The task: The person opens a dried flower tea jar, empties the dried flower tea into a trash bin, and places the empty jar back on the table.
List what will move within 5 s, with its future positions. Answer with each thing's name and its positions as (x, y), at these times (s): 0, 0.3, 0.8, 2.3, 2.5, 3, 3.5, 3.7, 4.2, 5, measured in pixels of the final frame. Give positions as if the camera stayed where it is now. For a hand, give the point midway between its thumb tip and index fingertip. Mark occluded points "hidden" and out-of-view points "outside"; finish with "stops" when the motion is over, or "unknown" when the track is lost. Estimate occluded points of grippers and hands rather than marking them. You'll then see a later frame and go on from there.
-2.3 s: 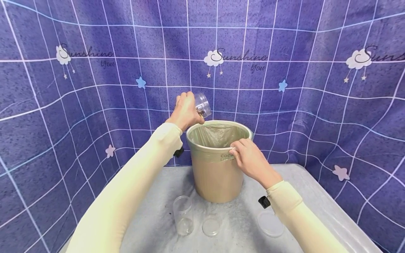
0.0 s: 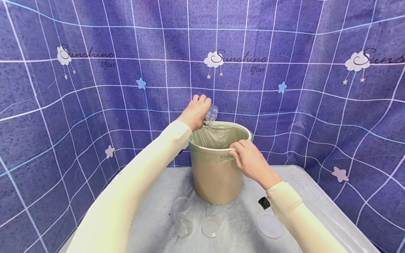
short clear plastic jar: (209, 115) (211, 116) (212, 118) (214, 126) (215, 126) (214, 123) (212, 121) (211, 120) (213, 122) (217, 126)
left hand: (199, 111) (202, 111) (205, 113) (211, 119) (211, 119) (206, 118) (202, 119) (201, 119) (206, 116) (212, 123)

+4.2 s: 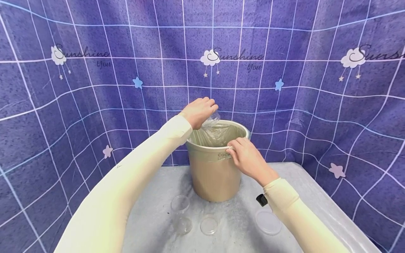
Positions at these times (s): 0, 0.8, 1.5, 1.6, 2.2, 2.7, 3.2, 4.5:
short clear plastic jar: (210, 120) (214, 125) (214, 124) (214, 123) (210, 117) (208, 117) (210, 125) (219, 171)
left hand: (203, 115) (209, 121) (207, 117) (206, 118) (203, 118) (203, 120) (206, 126) (218, 173)
right hand: (223, 149) (224, 149) (224, 149) (224, 149) (224, 149) (224, 149) (224, 149) (233, 154)

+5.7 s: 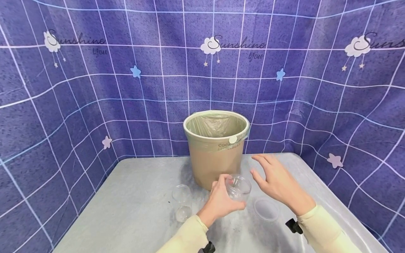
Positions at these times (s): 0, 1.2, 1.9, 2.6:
short clear plastic jar: (237, 189) (240, 202) (238, 205) (238, 205)
left hand: (234, 190) (235, 205) (234, 196) unknown
right hand: (248, 163) (255, 171) (255, 173) unknown

